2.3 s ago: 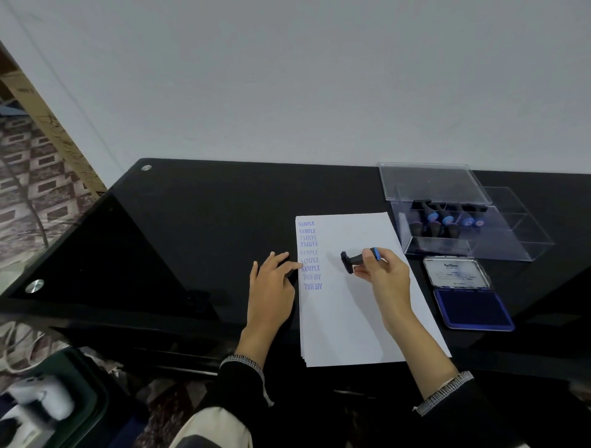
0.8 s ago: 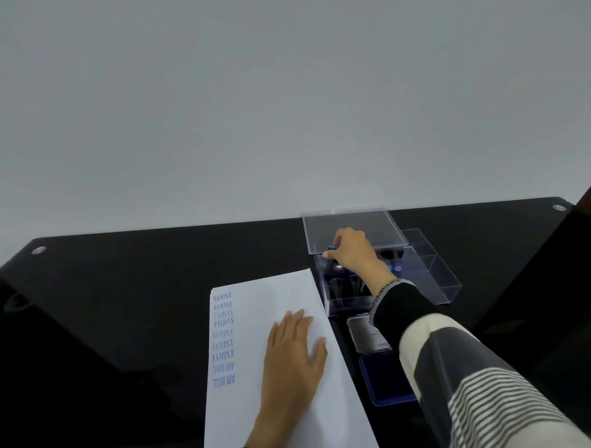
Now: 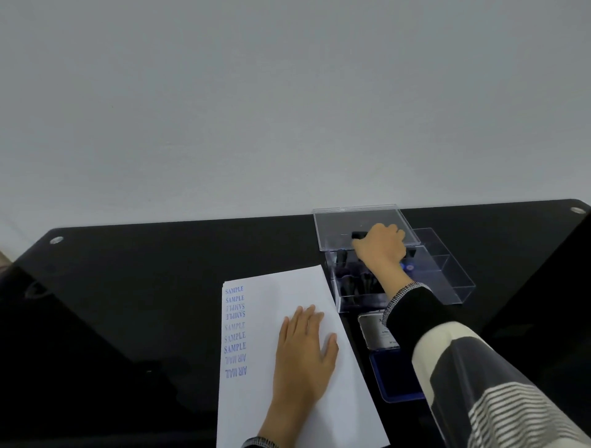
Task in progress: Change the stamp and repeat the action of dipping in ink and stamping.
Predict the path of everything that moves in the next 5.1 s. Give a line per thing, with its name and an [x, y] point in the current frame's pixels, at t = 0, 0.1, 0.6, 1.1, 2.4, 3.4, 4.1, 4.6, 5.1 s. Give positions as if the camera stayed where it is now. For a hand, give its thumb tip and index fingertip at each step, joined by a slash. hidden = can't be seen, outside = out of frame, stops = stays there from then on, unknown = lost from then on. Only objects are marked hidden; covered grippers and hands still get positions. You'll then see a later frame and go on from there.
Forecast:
black rubber stamp with blue cap: [363, 237] [364, 225] [432, 345] [419, 357] [406, 363] [410, 355] [410, 363] [370, 366] [325, 362]
left hand: [332, 330]/[321, 304] [333, 331]/[324, 308] [361, 351]/[357, 332] [398, 410]/[372, 339] [233, 345]/[236, 325] [228, 349]/[230, 332] [218, 368]/[222, 351] [224, 389]/[222, 344] [226, 388]/[222, 344]
right hand: [361, 241]/[373, 239] [358, 229]/[364, 238] [417, 331]/[425, 347] [405, 349]/[415, 357] [406, 353]/[408, 350] [405, 350]/[413, 355] [405, 354]/[412, 356] [363, 359]/[365, 365] [323, 356]/[321, 356]

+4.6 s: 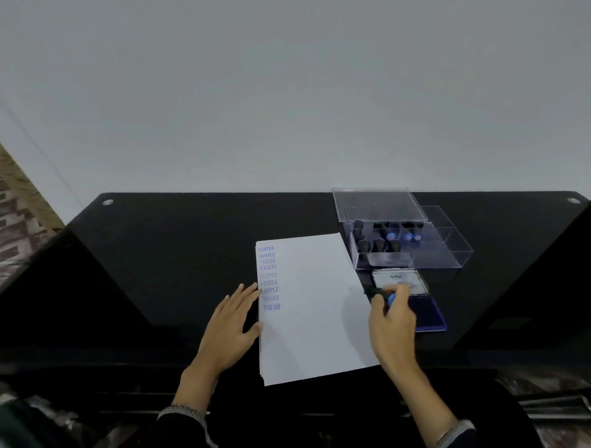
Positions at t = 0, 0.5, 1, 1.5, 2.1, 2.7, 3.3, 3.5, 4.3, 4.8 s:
black rubber stamp with blue cap: [384, 297] [349, 294] [307, 286] [273, 297] [270, 301] [271, 301] [272, 302] [284, 291] [323, 277] [442, 289]
left hand: [264, 316]/[261, 283] [265, 316]/[261, 284] [265, 313]/[261, 285] [264, 314]/[260, 284] [265, 312]/[260, 284] [254, 310]/[258, 284] [254, 309]/[258, 284] [252, 310]/[259, 285] [253, 309]/[259, 287] [364, 299]/[366, 280]
right hand: [378, 296]/[380, 298] [344, 293]/[343, 292] [309, 277]/[310, 288] [263, 295]/[272, 294] [261, 299]/[271, 298] [263, 299]/[270, 293] [264, 302]/[270, 298] [279, 283]/[288, 291] [329, 270]/[327, 277] [451, 283]/[446, 287]

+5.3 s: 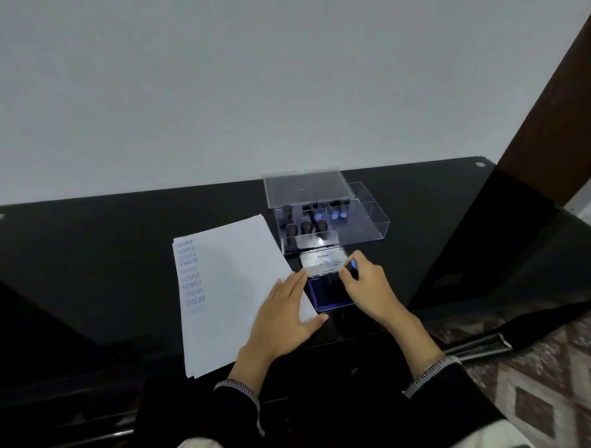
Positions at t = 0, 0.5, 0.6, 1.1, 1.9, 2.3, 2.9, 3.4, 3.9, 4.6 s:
black rubber stamp with blue cap: [350, 270] [328, 277] [328, 279] [331, 278] [331, 277] [333, 285] [326, 271] [336, 275] [333, 278] [207, 291]
left hand: [328, 311]/[309, 264] [326, 310]/[308, 266] [326, 310]/[308, 266] [227, 274]/[236, 261] [193, 289]/[188, 274] [192, 291]/[187, 273] [192, 291]/[188, 274] [193, 290]/[188, 273] [191, 290]/[190, 284] [189, 317]/[184, 287]
right hand: [341, 268]/[348, 273] [323, 276]/[329, 276] [323, 278]/[328, 275] [324, 278]/[329, 276] [327, 279]/[330, 277] [327, 285]/[330, 286] [325, 278]/[324, 272] [328, 275]/[335, 274] [329, 279]/[331, 272] [200, 290]/[210, 292]

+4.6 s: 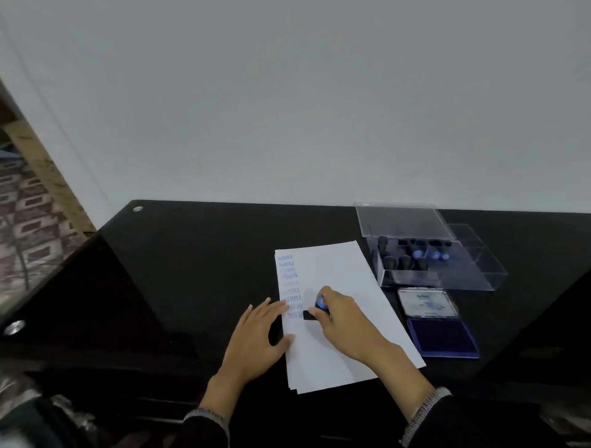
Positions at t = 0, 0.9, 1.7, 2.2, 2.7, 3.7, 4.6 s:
black rubber stamp with blue cap: [317, 308] [297, 323] stops
left hand: [293, 329]/[289, 298] [286, 326]/[288, 300] [286, 326]/[288, 300] [286, 325]/[288, 300] [286, 325]/[288, 299] [285, 326]/[288, 300] [264, 313]/[269, 295]
right hand: [310, 305]/[320, 310] [288, 322]/[296, 319] [289, 319]/[294, 316] [290, 322]/[296, 322] [290, 325]/[297, 324] [289, 322]/[293, 314] [291, 327]/[298, 321]

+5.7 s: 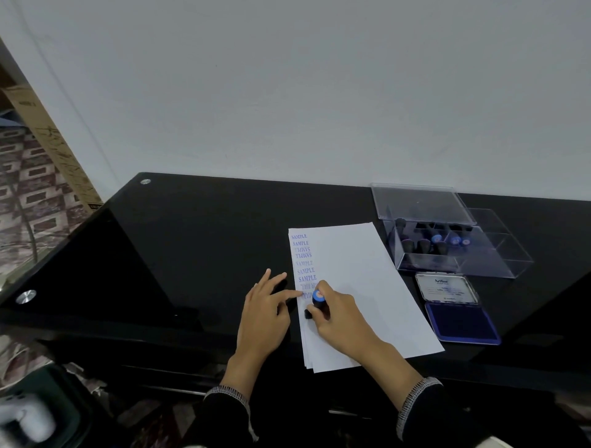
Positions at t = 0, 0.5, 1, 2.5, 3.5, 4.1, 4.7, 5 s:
black rubber stamp with blue cap: [315, 303] [355, 288] [356, 289] [464, 300] [459, 307] [462, 305] [462, 305] [459, 300]
left hand: [280, 300]/[300, 289] [280, 300]/[301, 291] [281, 299]/[301, 290] [440, 331]/[421, 294] [370, 335]/[357, 307] [358, 358]/[354, 319] [359, 356]/[349, 305] [343, 373]/[332, 304]
right hand: [305, 306]/[311, 295] [347, 283]/[353, 293] [348, 283]/[353, 292] [463, 296]/[470, 306] [468, 317]/[470, 317] [468, 306]/[472, 313] [467, 303]/[473, 311] [458, 294]/[465, 306]

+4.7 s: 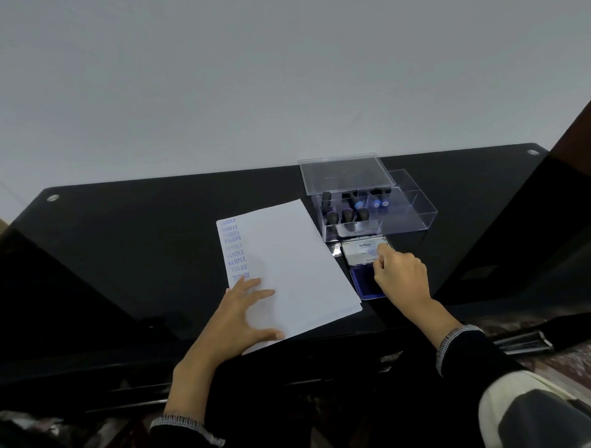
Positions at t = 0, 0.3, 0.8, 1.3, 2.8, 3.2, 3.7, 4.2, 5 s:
black rubber stamp with blue cap: [380, 264] [376, 261] [368, 262] [368, 262] [235, 282] stops
left hand: [285, 333]/[276, 287] [274, 352]/[261, 290] [260, 328]/[256, 293] [227, 281]/[227, 264] [229, 294]/[227, 274] [230, 295]/[228, 275] [237, 303]/[230, 271] [228, 287]/[226, 270] [231, 285]/[226, 268]
right hand: [385, 261]/[388, 268] [375, 255]/[381, 265] [374, 257]/[375, 263] [375, 257]/[375, 264] [232, 284]/[234, 279] [232, 284]/[235, 279] [236, 292]/[232, 285] [237, 289]/[235, 283] [243, 292]/[236, 285]

